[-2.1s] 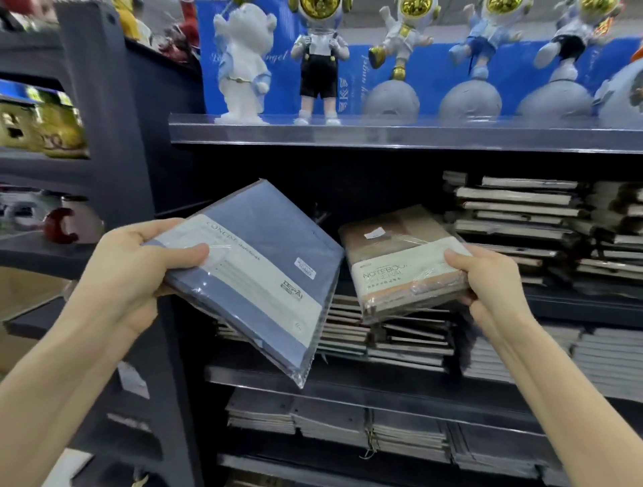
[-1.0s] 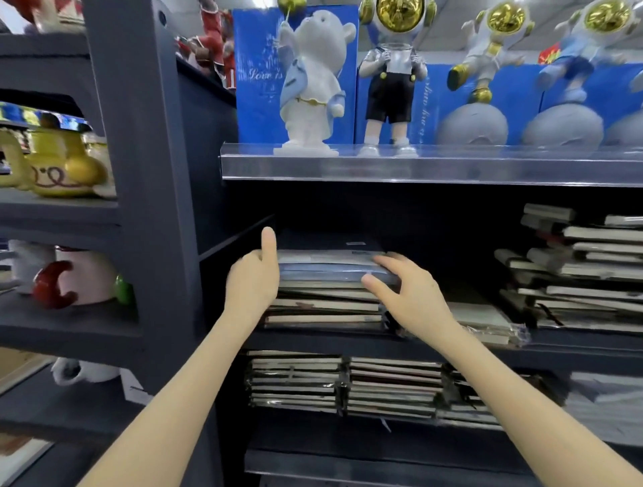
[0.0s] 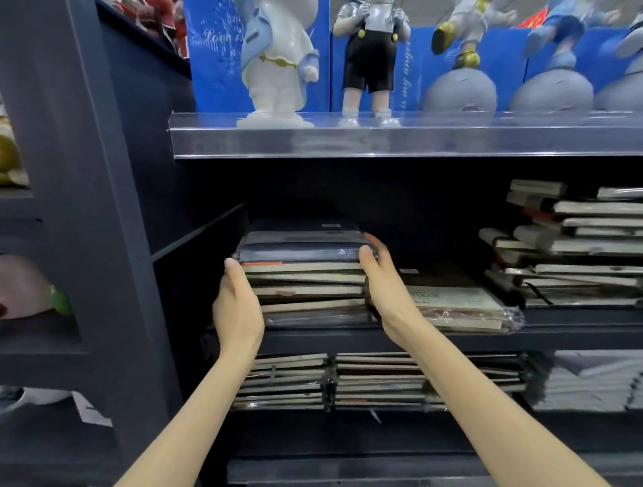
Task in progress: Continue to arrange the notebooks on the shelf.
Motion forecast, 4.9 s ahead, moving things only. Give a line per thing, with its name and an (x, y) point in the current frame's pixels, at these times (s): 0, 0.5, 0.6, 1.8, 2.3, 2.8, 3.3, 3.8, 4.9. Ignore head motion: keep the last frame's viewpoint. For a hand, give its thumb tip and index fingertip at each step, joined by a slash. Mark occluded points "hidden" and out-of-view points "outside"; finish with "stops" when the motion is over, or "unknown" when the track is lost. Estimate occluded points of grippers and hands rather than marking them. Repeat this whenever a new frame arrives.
brown wrapped notebook with price sticker: (450, 299) (429, 296) (437, 294) (450, 295) stops
dark wrapped notebook with pale label band: (613, 191) (613, 191) (613, 191) (626, 212) (633, 212) (445, 215) (309, 229) (342, 233) (342, 233)
left hand: (226, 258)/(245, 258) (389, 299)/(378, 279) (420, 312)/(409, 301) (579, 205)/(579, 215) (587, 220)/(586, 216) (386, 220)/(383, 210) (267, 209)/(261, 215) (367, 209)/(346, 196) outside
right hand: (363, 244)/(362, 228) (446, 325)/(443, 300) (458, 323)/(448, 299) outside outside (500, 245)/(491, 219) (315, 244)/(315, 227) (485, 207)/(477, 197) outside

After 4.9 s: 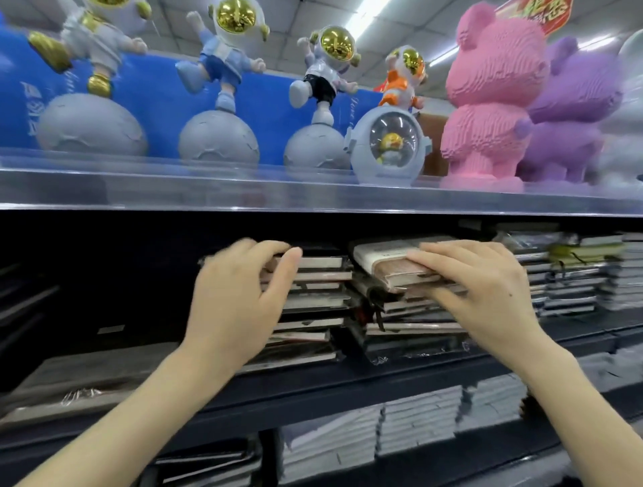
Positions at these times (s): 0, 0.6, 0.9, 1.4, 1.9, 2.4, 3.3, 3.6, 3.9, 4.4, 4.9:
pink-brown wrapped notebook: (402, 261) (422, 339) (379, 325) (357, 330) outside outside (47, 389) stops
pink-brown wrapped notebook with black scribble: hidden hidden (455, 256) (482, 290) (524, 412) outside (95, 356) (104, 338) stops
black B5 notebook with white band: (306, 257) (306, 257) (306, 257) (306, 257) (306, 257) (306, 257) (306, 257) (306, 257) (279, 256) (263, 288) (106, 308)
left hand: (301, 244)/(294, 258) (360, 326)/(380, 309) (325, 315)/(342, 282) (297, 329)/(314, 305) outside/(173, 446) outside outside/(19, 325) (29, 299)/(52, 310) (100, 291)/(111, 269) (205, 285)/(205, 296) outside
right hand: (416, 277)/(408, 250) (518, 240)/(501, 263) (465, 252)/(472, 279) (536, 302)/(530, 309) outside/(627, 470) outside (138, 352)/(168, 357) (148, 326)/(192, 341) (218, 279)/(264, 260) (261, 308)/(289, 288) (131, 324)/(117, 318)

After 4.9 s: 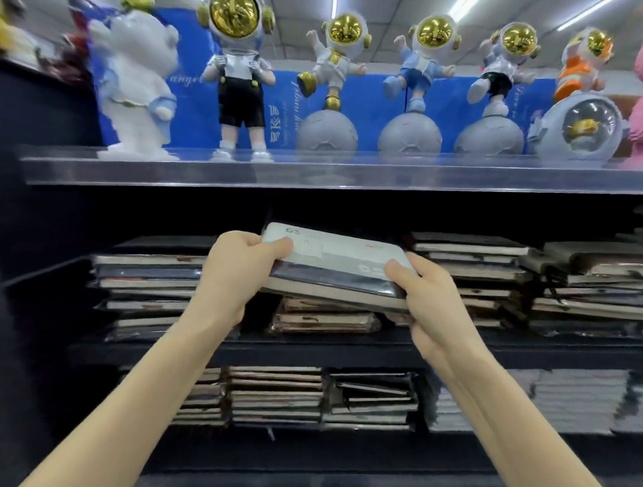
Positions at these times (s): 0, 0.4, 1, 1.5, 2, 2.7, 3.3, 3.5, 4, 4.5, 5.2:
black B5 notebook with white band: (337, 261) (204, 243) (190, 241) (163, 239) stops
pink-brown wrapped notebook with marker writing: (598, 256) (598, 256) (598, 256) (598, 256) (591, 254) (634, 268) (527, 268) (392, 256) (338, 272) stops
red B5 notebook: (467, 242) (467, 242) (467, 242) (467, 242) (467, 242) (467, 242) (467, 242) (467, 242) (467, 242) (454, 253) (479, 301)
left hand: (291, 234)/(277, 265) (77, 197)/(114, 209) (110, 228)/(108, 230) (288, 248)/(285, 243) (504, 255)/(483, 246) (620, 277)/(595, 269) (497, 266)/(499, 259) (341, 256)/(358, 280) (315, 254)/(290, 272) (422, 229)/(398, 237) (456, 317)/(429, 286)
right hand: (386, 266)/(372, 263) (247, 233)/(252, 223) (186, 226)/(222, 221) (362, 262)/(356, 259) (586, 261)/(599, 264) outside (574, 282)/(545, 278) (427, 264)/(412, 269) (443, 234)/(443, 272) (486, 269)/(479, 261) (544, 317)/(533, 293)

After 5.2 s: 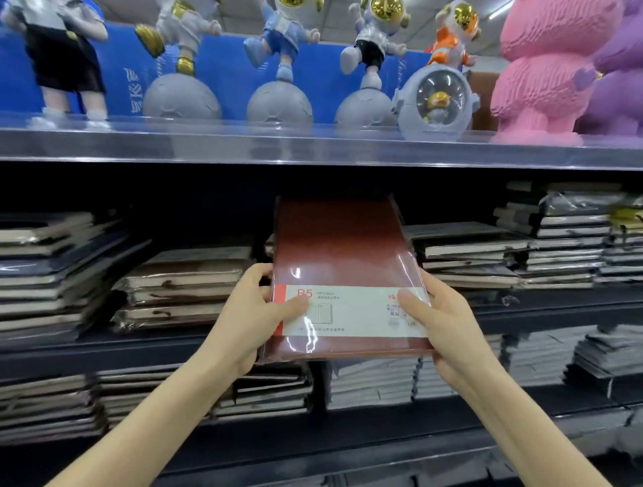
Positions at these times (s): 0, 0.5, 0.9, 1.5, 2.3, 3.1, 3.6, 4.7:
red B5 notebook: (344, 281) (205, 265) outside outside hidden outside stops
small black notebook with pale label band: (342, 232) (342, 232) (342, 232) (342, 232) (342, 226) (327, 248) (217, 238) (199, 243)
black B5 notebook with pale grey band: (339, 249) (339, 249) (339, 249) (339, 249) (339, 249) (339, 249) (339, 249) (330, 278)
left hand: (309, 300)/(291, 269) (131, 257)/(120, 237) outside outside (325, 221)/(317, 207) (319, 253)/(286, 240) (197, 230)/(179, 211) (308, 266)/(284, 250)
right hand: (398, 294)/(388, 270) (258, 256)/(260, 251) (78, 209)/(88, 209) (21, 205)/(30, 203) (356, 242)/(364, 209) (353, 288)/(350, 259) (236, 270)/(233, 245) (351, 299)/(354, 282)

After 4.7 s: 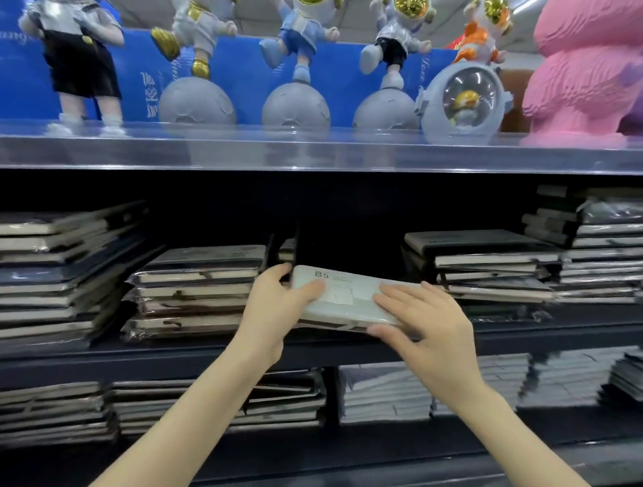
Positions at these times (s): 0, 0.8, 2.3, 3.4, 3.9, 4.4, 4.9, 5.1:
black B5 notebook with pale grey band: (347, 291) (151, 258) (24, 210) stops
small tan notebook with ribbon bookmark: hidden (319, 252) (314, 247) (323, 227) (201, 244) (196, 246) stops
brown and navy notebook with pale label band: hidden (305, 268) (305, 268) (305, 268) (305, 268) (333, 274) (360, 270) (364, 300)
left hand: (324, 278)/(299, 259) (62, 244)/(62, 226) (231, 260)/(226, 267) (206, 264)/(205, 255) (168, 246)/(181, 241) (247, 266)/(247, 254) (320, 239)/(314, 233) (351, 294)/(308, 249)
right hand: (370, 316)/(372, 296) (224, 244)/(233, 225) (324, 247)/(339, 235) (352, 241)/(358, 226) (256, 237)/(258, 228) (338, 301)/(353, 282) (381, 282)/(393, 269) (369, 336)/(375, 312)

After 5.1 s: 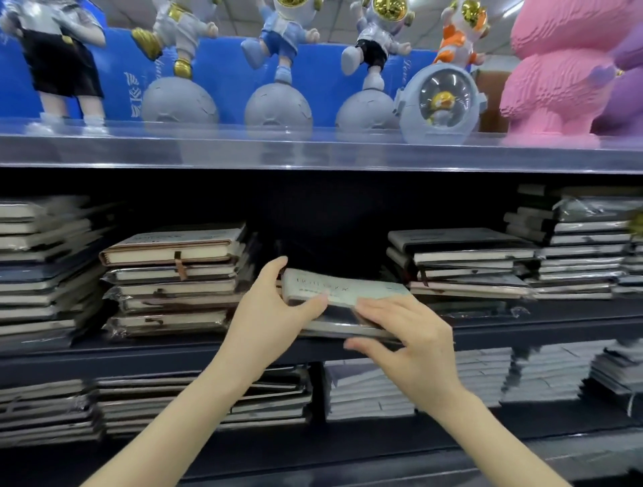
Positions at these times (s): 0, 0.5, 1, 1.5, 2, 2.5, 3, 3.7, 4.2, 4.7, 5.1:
brown and navy notebook with pale label band: (342, 296) (352, 306) (342, 269) (183, 232) (29, 199) (67, 194) (15, 193) stops
black B5 notebook with red-edged label: hidden hidden hidden (359, 276) (359, 276) (359, 276) (328, 275) (341, 303) (338, 302) (372, 267) (266, 233)
left hand: (329, 290)/(290, 247) (331, 312)/(309, 306) (324, 287)/(320, 266) (64, 212)/(73, 199) outside outside (170, 268)/(181, 242) (227, 268)/(226, 243) (225, 272)/(228, 243) (213, 266)/(223, 242) (30, 238)/(56, 220)
right hand: (347, 331)/(355, 308) (401, 307)/(391, 314) (429, 282)/(408, 274) (243, 233)/(226, 249) (27, 181)/(33, 189) outside/(53, 187) (303, 267)/(316, 258) (345, 317)/(358, 285) (362, 301)/(362, 308) (409, 283)/(397, 286) (281, 249)/(272, 255)

